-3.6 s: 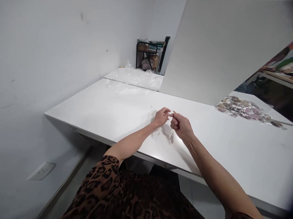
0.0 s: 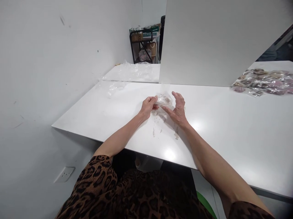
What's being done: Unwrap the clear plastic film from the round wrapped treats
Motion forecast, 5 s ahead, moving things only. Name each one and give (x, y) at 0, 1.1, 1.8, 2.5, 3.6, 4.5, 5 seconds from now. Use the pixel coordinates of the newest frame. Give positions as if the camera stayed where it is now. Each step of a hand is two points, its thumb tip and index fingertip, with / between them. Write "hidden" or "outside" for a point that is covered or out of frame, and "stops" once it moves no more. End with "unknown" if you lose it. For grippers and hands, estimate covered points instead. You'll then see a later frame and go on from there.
clear plastic film: (163, 102) (185, 105) (165, 101) (169, 101) (169, 100) (180, 106) (185, 106)
pink round wrapped treat: hidden (209, 100) (176, 106) (179, 105) (178, 106) (188, 107) (189, 107)
golden round wrapped treat: hidden (162, 114) (161, 115) (159, 116) (161, 115) (160, 122) (160, 122)
left hand: (158, 96)/(156, 100) (162, 104)/(159, 107) (157, 96)/(153, 102) (163, 103)/(157, 105) (167, 100)/(169, 106) (160, 111)/(157, 108) (162, 107)/(161, 106)
right hand: (162, 106)/(169, 95) (215, 91)/(218, 96) (171, 99)/(172, 101) (182, 94)/(178, 98) (178, 94)/(179, 101) (191, 96)/(194, 100) (193, 101)/(196, 102)

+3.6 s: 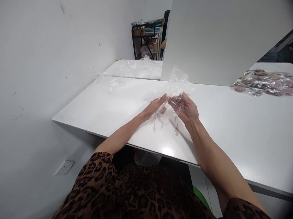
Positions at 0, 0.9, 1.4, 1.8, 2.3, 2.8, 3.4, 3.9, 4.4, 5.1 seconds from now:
clear plastic film: (172, 94) (187, 102) (194, 103) (186, 104) (186, 107) (181, 105) (181, 105) (181, 105) (181, 105) (156, 130)
pink round wrapped treat: (179, 102) (189, 104) (190, 104) (189, 104) (192, 104) hidden hidden hidden hidden hidden
golden round wrapped treat: (163, 111) (161, 117) (161, 117) (160, 122) (159, 124) (155, 111) (156, 106) (192, 105) hidden hidden
left hand: (169, 96)/(171, 102) (161, 107)/(158, 104) (164, 102)/(162, 101) (167, 125)/(163, 125) (166, 126)/(160, 122) (162, 109)/(151, 108) (144, 94)/(150, 97) (152, 104)/(151, 101) (155, 110)/(154, 107) (157, 120)/(158, 118)
right hand: (181, 90)/(181, 97) (192, 93)/(195, 97) (194, 98)/(197, 99) stops

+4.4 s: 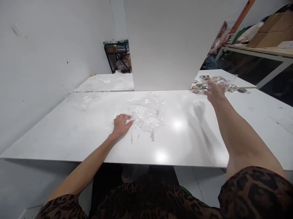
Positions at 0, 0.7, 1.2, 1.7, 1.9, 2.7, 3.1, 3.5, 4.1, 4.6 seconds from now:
clear plastic film: (144, 113) (122, 143) (70, 85) (80, 88) (68, 100) stops
left hand: (132, 120)/(131, 118) (133, 131)/(135, 128) (76, 73)/(74, 81) (94, 97)/(85, 88) (101, 103)/(98, 94) (124, 110)/(125, 108) (135, 118)/(136, 117) (133, 116)/(132, 117) (131, 116)/(132, 115) (132, 118)/(133, 119)
right hand: (204, 82)/(209, 83) (134, 134)/(130, 131) (142, 118)/(143, 116) (141, 120)/(142, 120) stops

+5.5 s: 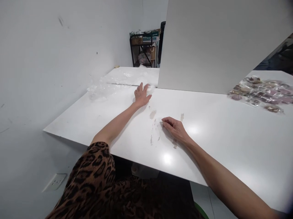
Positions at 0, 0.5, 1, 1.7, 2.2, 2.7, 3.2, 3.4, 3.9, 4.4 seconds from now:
clear plastic film: (149, 89) (152, 94) (167, 113) (159, 114) (166, 110) (156, 117) (160, 152) (162, 140) (161, 136) (159, 110)
pink round wrapped treat: hidden hidden hidden hidden (170, 119) (163, 123) (158, 119) (161, 113) (175, 120) hidden
left hand: (151, 96)/(148, 85) (153, 92)/(152, 89) (163, 111)/(163, 105) (151, 105)/(158, 107) (160, 108)/(162, 111) (150, 105)/(154, 109) (157, 111)/(155, 115) (153, 103)/(158, 104) (152, 98)/(156, 92) (157, 55)/(168, 47)
right hand: (164, 123)/(162, 122) (167, 118)/(165, 116) (176, 113)/(177, 112) (170, 116)/(170, 111) (179, 111)/(181, 115) (175, 125)/(174, 126) (162, 137)/(165, 142) (163, 123)/(166, 118) (178, 115)/(180, 111) (190, 107)/(191, 106)

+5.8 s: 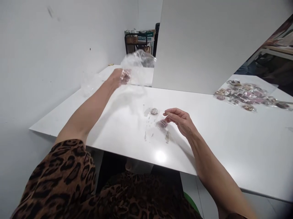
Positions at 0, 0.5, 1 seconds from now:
clear plastic film: (136, 68) (121, 66) (121, 66)
brown round wrapped treat: (154, 111) (156, 111) (166, 116)
left hand: (131, 67)/(130, 72) (158, 112)/(156, 109) (167, 116)/(164, 113)
right hand: (168, 113)/(166, 113) (160, 121)/(161, 119) (169, 111)/(171, 115)

